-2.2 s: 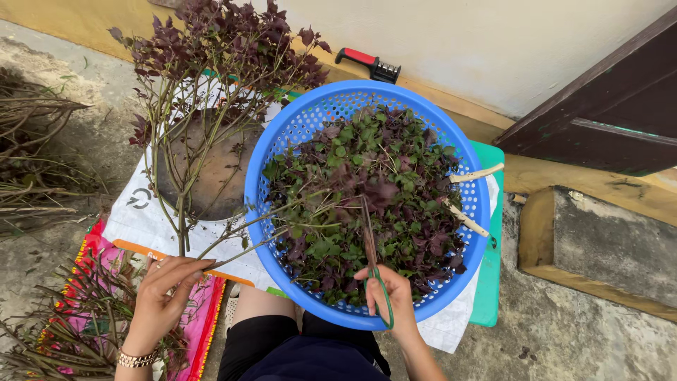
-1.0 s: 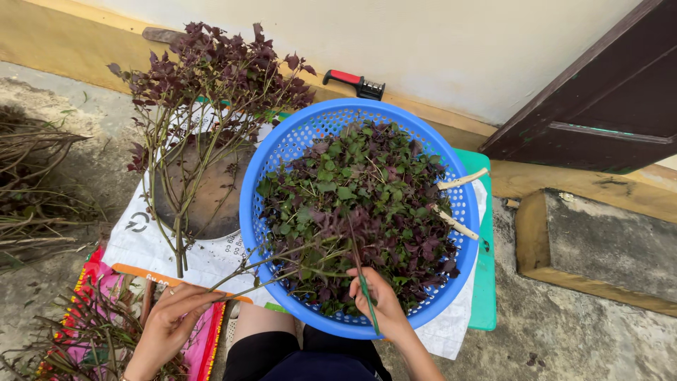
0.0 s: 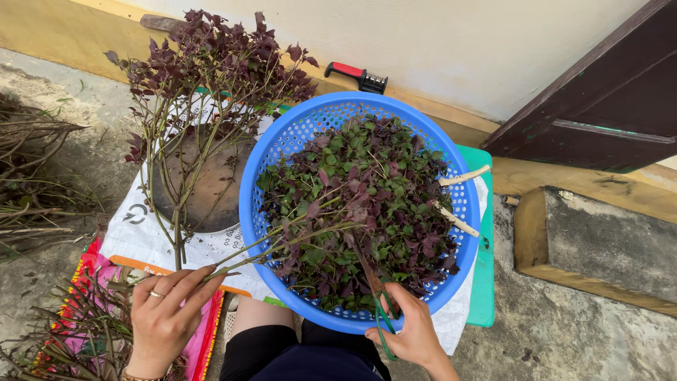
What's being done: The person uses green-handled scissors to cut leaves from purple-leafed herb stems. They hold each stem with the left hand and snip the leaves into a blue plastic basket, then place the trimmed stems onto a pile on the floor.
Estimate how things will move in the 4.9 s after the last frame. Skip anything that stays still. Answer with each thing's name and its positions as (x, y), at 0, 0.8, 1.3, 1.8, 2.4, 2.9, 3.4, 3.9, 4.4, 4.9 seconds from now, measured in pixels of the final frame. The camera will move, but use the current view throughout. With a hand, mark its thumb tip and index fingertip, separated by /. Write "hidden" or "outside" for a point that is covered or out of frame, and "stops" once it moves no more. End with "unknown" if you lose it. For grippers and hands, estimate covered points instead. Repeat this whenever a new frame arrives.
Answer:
green-handled scissors: (376, 290) (370, 297) (365, 290) (380, 297) (390, 301) (394, 286) (362, 303) (358, 293) (339, 281) (340, 302)
forked purple-leafed herb stem: (270, 243) (272, 233) (271, 241) (270, 237) (270, 243) (271, 244) (273, 221) (276, 223) (284, 232) (290, 228)
left hand: (199, 297)/(218, 272) (203, 283)/(223, 266) (205, 290)/(223, 271) (201, 279)/(213, 265) (196, 279)/(210, 268) (205, 272)/(219, 260) (203, 271)/(222, 255) (220, 273)/(236, 256) (233, 280)/(249, 263) (237, 272)/(254, 257)
right hand: (362, 334)/(381, 292) (381, 322)/(356, 306) (368, 301)/(355, 315) (375, 332)/(373, 298) (382, 339)/(396, 310) (391, 299)/(386, 300) (382, 331)/(350, 315) (366, 309)/(346, 313) (344, 294)/(330, 305) (335, 340)/(338, 306)

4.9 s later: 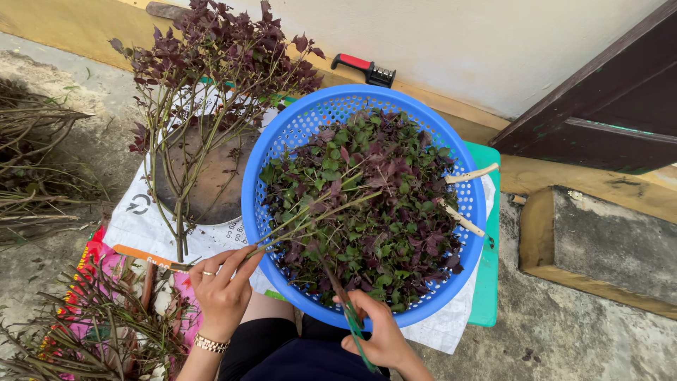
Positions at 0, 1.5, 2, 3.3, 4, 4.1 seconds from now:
green-handled scissors: (344, 301) (368, 290) (358, 294) (362, 288) (354, 288) (350, 287)
forked purple-leafed herb stem: (296, 224) (322, 212) (317, 219) (309, 232) (315, 252) (318, 256)
left hand: (243, 266)/(260, 251) (269, 254)/(274, 241) (266, 261)/(268, 249) (253, 276)/(264, 261) (268, 277)/(276, 265) (273, 278)/(279, 268)
right hand: (337, 338)/(341, 304) (370, 311)/(354, 305) (371, 327)/(342, 306) (358, 307)/(350, 301) (339, 319)/(361, 296) (340, 314)/(360, 296)

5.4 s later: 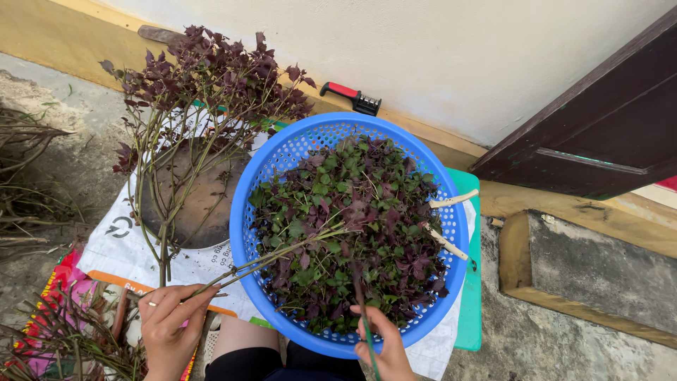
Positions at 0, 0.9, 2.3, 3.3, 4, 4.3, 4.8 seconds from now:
green-handled scissors: (362, 309) (349, 298) (359, 295) (343, 287) (342, 300) (333, 296) (337, 307)
forked purple-leafed herb stem: (277, 255) (265, 256) (241, 262) (242, 266) (244, 262) (245, 270) (241, 266)
left hand: (206, 300)/(210, 286) (200, 300)/(204, 286) (174, 319)/(177, 304) (177, 322)/(180, 307) (175, 318)/(179, 304) (179, 325)/(186, 313) (186, 318)/(193, 307)
right hand: (353, 340)/(353, 309) (339, 319)/(338, 300) (347, 321)/(346, 294) (330, 321)/(337, 286) (343, 329)/(329, 300) (344, 315)/(316, 294) (338, 326)/(322, 305)

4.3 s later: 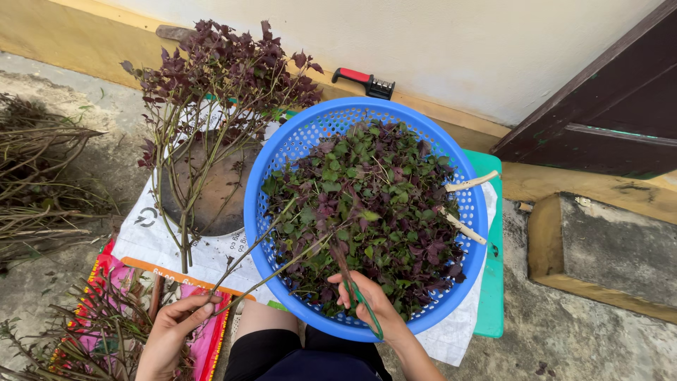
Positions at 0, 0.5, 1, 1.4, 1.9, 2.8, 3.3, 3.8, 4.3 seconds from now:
green-handled scissors: (349, 282) (354, 293) (342, 301) (353, 294) (342, 292) (364, 215) (366, 197) (385, 212) (357, 211)
forked purple-leafed herb stem: (267, 259) (263, 255) (268, 255) (266, 248) (268, 252) (196, 251) (161, 256) (152, 259) (65, 359)
left hand: (208, 310)/(213, 299) (214, 303)/(220, 294) (223, 301)/(228, 290) (222, 295)/(227, 284) (221, 298)/(226, 288) (179, 305)/(178, 292) (152, 317)/(150, 302) (160, 314)/(138, 293) outside
right hand: (360, 300)/(333, 280) (355, 311)/(340, 292) (350, 316)/(329, 312) (366, 314)/(339, 310) (353, 302)/(331, 311) (363, 220)/(370, 205) (359, 207)/(376, 200) (388, 222)/(380, 211) (352, 229)/(346, 228)

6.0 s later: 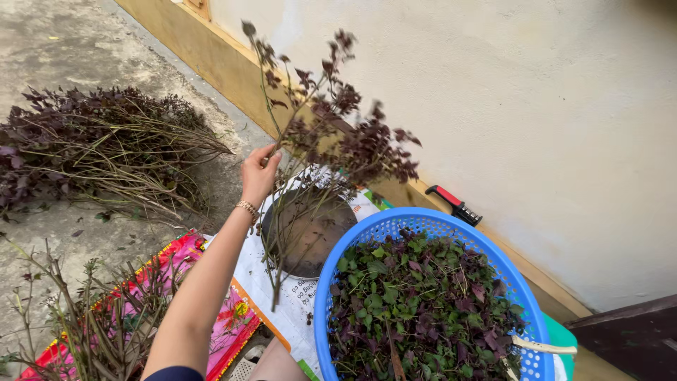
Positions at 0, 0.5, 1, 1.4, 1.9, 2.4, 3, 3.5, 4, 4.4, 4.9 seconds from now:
green-handled scissors: hidden (392, 372) (394, 374) (396, 375) outside outside (380, 380) (367, 378) outside (429, 365) (425, 358)
branching purple-leafed herb stem: (305, 106) (307, 133) (333, 178) (384, 264) (385, 263) (386, 268) (393, 276) (392, 276) (383, 264) (341, 265) (338, 274)
left hand: (282, 153)/(276, 146) (272, 169)/(276, 166) (280, 222)/(286, 214) (321, 297)/(327, 289) (330, 297)/(335, 291) (335, 300)/(339, 293) (349, 309)/(351, 299) (350, 314)/(353, 299) (331, 310)/(336, 292) (278, 305)/(288, 290) (270, 307)/(282, 294)

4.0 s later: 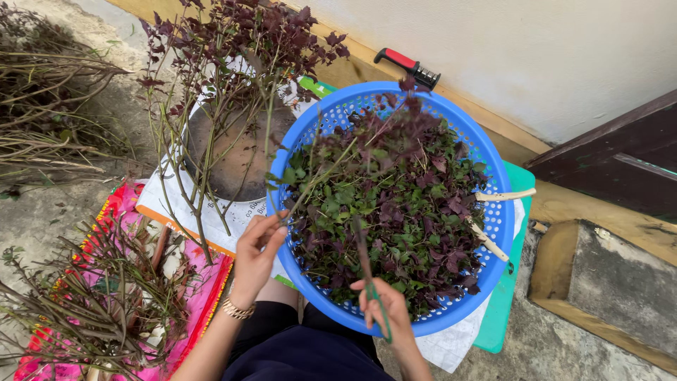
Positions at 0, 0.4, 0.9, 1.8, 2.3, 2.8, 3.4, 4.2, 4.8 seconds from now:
green-handled scissors: (368, 277) (391, 255) (387, 249) (373, 265) (359, 280) (354, 270) (340, 268) (368, 262) (355, 270)
branching purple-leafed herb stem: (328, 171) (283, 185) (285, 195) (282, 192) (281, 192) (282, 201) (285, 210) (277, 223) (273, 219)
left hand: (285, 233)/(285, 214) (227, 246)/(233, 228) (221, 249)/(230, 232) (227, 243)/(232, 226) (227, 245)/(230, 226) (229, 255)/(232, 236) (241, 261)/(241, 246) (225, 262)/(225, 250) (224, 257)/(225, 244)
right hand: (366, 298)/(352, 288) (403, 291)/(372, 256) (391, 264)/(368, 261) (369, 275)/(359, 283) (351, 302)/(349, 278) (351, 284)/(341, 284) (355, 284)/(322, 286) (368, 283)/(353, 264) (344, 297)/(344, 266)

